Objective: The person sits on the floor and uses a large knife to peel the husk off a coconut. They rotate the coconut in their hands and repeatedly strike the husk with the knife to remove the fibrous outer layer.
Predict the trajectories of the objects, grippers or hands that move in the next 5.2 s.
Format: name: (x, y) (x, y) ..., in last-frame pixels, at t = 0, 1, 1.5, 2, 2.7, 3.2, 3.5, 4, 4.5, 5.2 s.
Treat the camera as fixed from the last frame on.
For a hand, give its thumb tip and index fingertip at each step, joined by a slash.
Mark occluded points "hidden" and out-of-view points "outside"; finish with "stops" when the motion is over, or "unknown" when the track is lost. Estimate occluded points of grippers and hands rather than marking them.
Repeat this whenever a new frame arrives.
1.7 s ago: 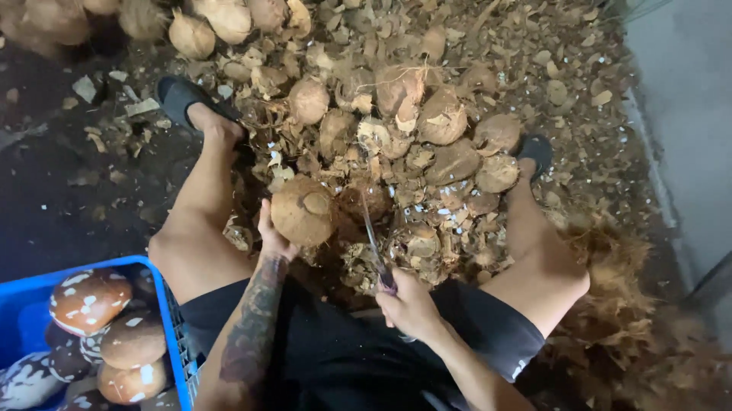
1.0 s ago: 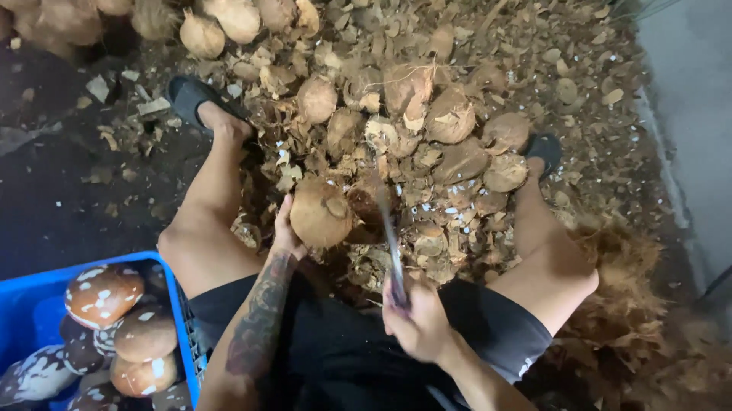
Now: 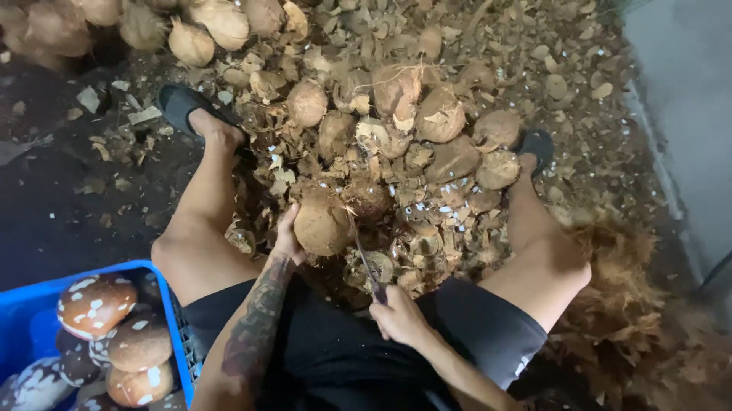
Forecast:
brown coconut: (323, 223) (318, 216) (322, 220) (322, 220) (308, 217) (312, 212) (308, 211) (316, 213) (301, 225) (306, 209)
large curved knife: (366, 260) (385, 238) (374, 242) (395, 257) (378, 249) (367, 266) (434, 244) (346, 256) (334, 271) (369, 256)
left hand: (292, 198)/(319, 192) (280, 193)/(319, 190) (298, 183)/(327, 191) (289, 188)/(329, 193) (274, 189)/(314, 186) (281, 195)/(306, 187) (281, 196)/(307, 189) (284, 197)/(315, 189) (282, 208)/(313, 183) (286, 200)/(308, 190)
right hand: (371, 305)/(382, 311) (380, 292)/(384, 295) (379, 296)/(383, 304) (388, 283)/(388, 286) (379, 298)/(385, 308) (362, 292)/(367, 301) (379, 305)/(385, 310) (364, 301)/(371, 301) (359, 337)/(365, 329) (367, 297)/(370, 302)

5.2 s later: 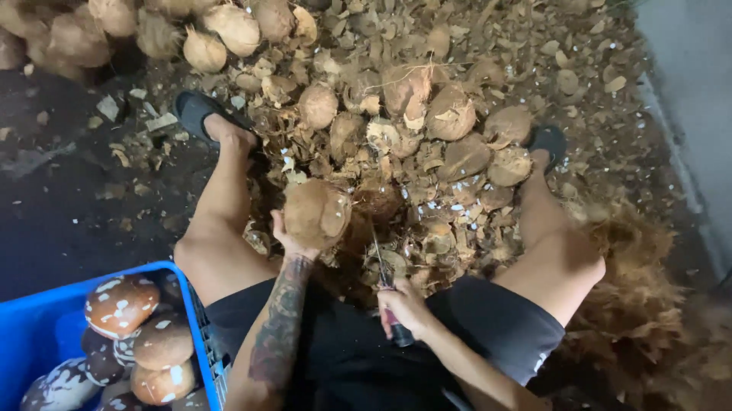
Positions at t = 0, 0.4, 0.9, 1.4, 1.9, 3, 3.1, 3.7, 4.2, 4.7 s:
brown coconut: (317, 215) (328, 217) (329, 223) (324, 215) (317, 211) (322, 214) (321, 215) (321, 215) (325, 214) (321, 219)
large curved knife: (380, 260) (385, 249) (454, 317) (418, 233) (393, 236) (361, 247) (391, 275) (388, 290) (377, 251) (466, 304)
left hand: (298, 206)/(319, 196) (302, 200)/(325, 195) (306, 206)/(320, 201) (294, 202)/(320, 191) (279, 203)/(308, 187) (290, 203)/(316, 193) (285, 203)/(312, 192) (287, 204)/(315, 190) (295, 202)/(321, 193) (288, 208)/(314, 196)
right hand: (379, 301)/(382, 306) (409, 286)/(398, 300) (377, 302)/(386, 306) (383, 294)/(394, 296) (384, 296)/(389, 298) (376, 297)/(381, 301) (381, 300)/(385, 308) (378, 303)/(380, 305) (373, 306)/(382, 307) (386, 311)/(400, 309)

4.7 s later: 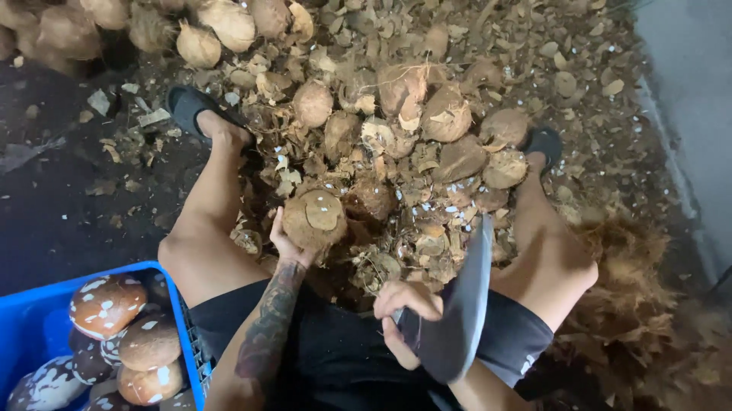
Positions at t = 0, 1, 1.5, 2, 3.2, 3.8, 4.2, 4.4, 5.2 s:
brown coconut: (315, 219) (318, 218) (325, 223) (332, 218) (335, 222) (318, 210) (318, 210) (317, 210) (325, 216)
large curved knife: (460, 308) (369, 252) (366, 260) (360, 258) (443, 233) (406, 232) (392, 273) (400, 225) (442, 315)
left hand: (281, 209)/(308, 196) (285, 210)/(307, 195) (287, 211)/(317, 195) (311, 208)/(330, 199) (309, 204)/(331, 199) (296, 199)/(311, 192) (284, 199)/(310, 192) (292, 202)/(309, 190) (298, 193)/(323, 194)
right hand: (378, 315)/(393, 313) (377, 308)/(384, 316) (371, 307)/(378, 322) (356, 320)/(366, 321) (395, 301)/(401, 305) (374, 288)/(380, 300) (376, 284)/(379, 293) (379, 285)/(382, 294) (379, 297)/(383, 293)

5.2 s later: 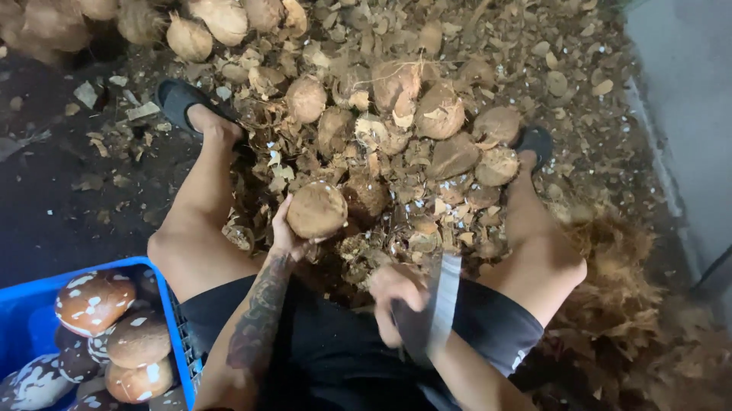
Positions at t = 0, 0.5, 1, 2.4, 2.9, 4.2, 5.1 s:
brown coconut: (317, 211) (311, 209) (313, 214) (318, 203) (317, 208) (302, 209) (296, 208)
large curved knife: (432, 308) (410, 245) (355, 244) (359, 236) (359, 228) (393, 283) (375, 233)
left hand: (290, 187)/(315, 189) (279, 197)/(311, 192) (275, 194)/(309, 189) (280, 197)/(316, 188) (288, 198)/(317, 190) (270, 198)/(295, 189) (258, 197)/(286, 186)
right hand: (370, 291)/(374, 286) (376, 292)/(380, 300) (359, 289)/(364, 286) (368, 283)/(370, 280) (338, 276)/(343, 296) (370, 262)/(379, 266) (372, 275)/(374, 274)

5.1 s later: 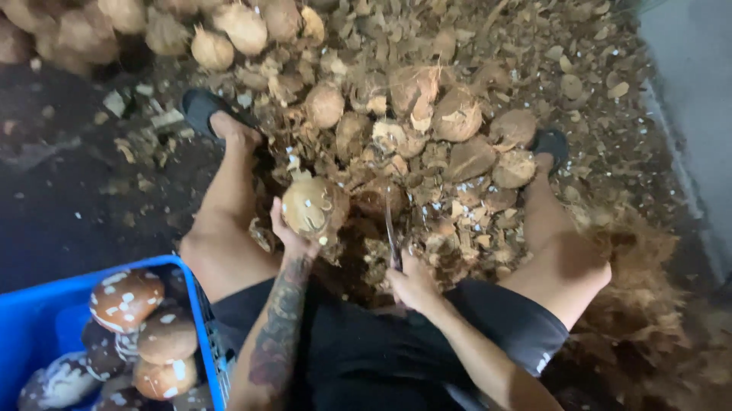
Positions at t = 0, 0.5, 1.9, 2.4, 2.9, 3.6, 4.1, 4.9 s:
brown coconut: (315, 208) (330, 216) (326, 211) (328, 210) (327, 206) (326, 214) stops
large curved knife: (391, 234) (364, 250) (384, 258) (371, 245) (366, 234) (387, 274) (385, 271) (406, 233)
left hand: (279, 196)/(305, 186) (299, 198)/(320, 193) (293, 197)/(319, 190) (296, 196)/(318, 190) (296, 193)/(318, 187) (296, 185)/(319, 180) (294, 195)/(321, 191) (288, 192)/(314, 186)
right hand: (388, 276)/(390, 275) (370, 287)/(376, 284) (379, 282)/(380, 284) (371, 276)/(377, 273) (385, 266)/(377, 279) (377, 287)/(377, 282) (372, 289)/(378, 292) (398, 271)/(401, 266)

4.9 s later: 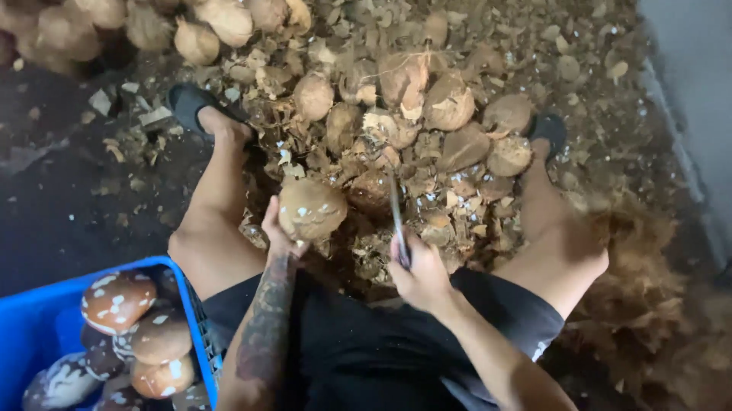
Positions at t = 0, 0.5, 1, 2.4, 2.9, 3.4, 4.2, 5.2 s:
brown coconut: (312, 209) (306, 200) (319, 202) (322, 207) (320, 204) (325, 205) (323, 201) (328, 221)
large curved knife: (398, 223) (380, 218) (366, 229) (419, 232) (395, 212) (361, 230) (362, 235) (392, 235)
left hand: (276, 189)/(303, 181) (268, 190)/(300, 181) (288, 190)/(314, 186) (291, 191)/(317, 191) (291, 184)/(315, 184) (303, 189)/(321, 192) (288, 194)/(315, 184) (296, 198)/(328, 191)
right hand: (392, 261)/(395, 256) (384, 263)/(385, 262) (373, 281)/(380, 286) (383, 273)/(381, 276) (393, 258)/(395, 255) (373, 278)/(376, 277) (375, 277)/(372, 253) (389, 260)/(390, 258)

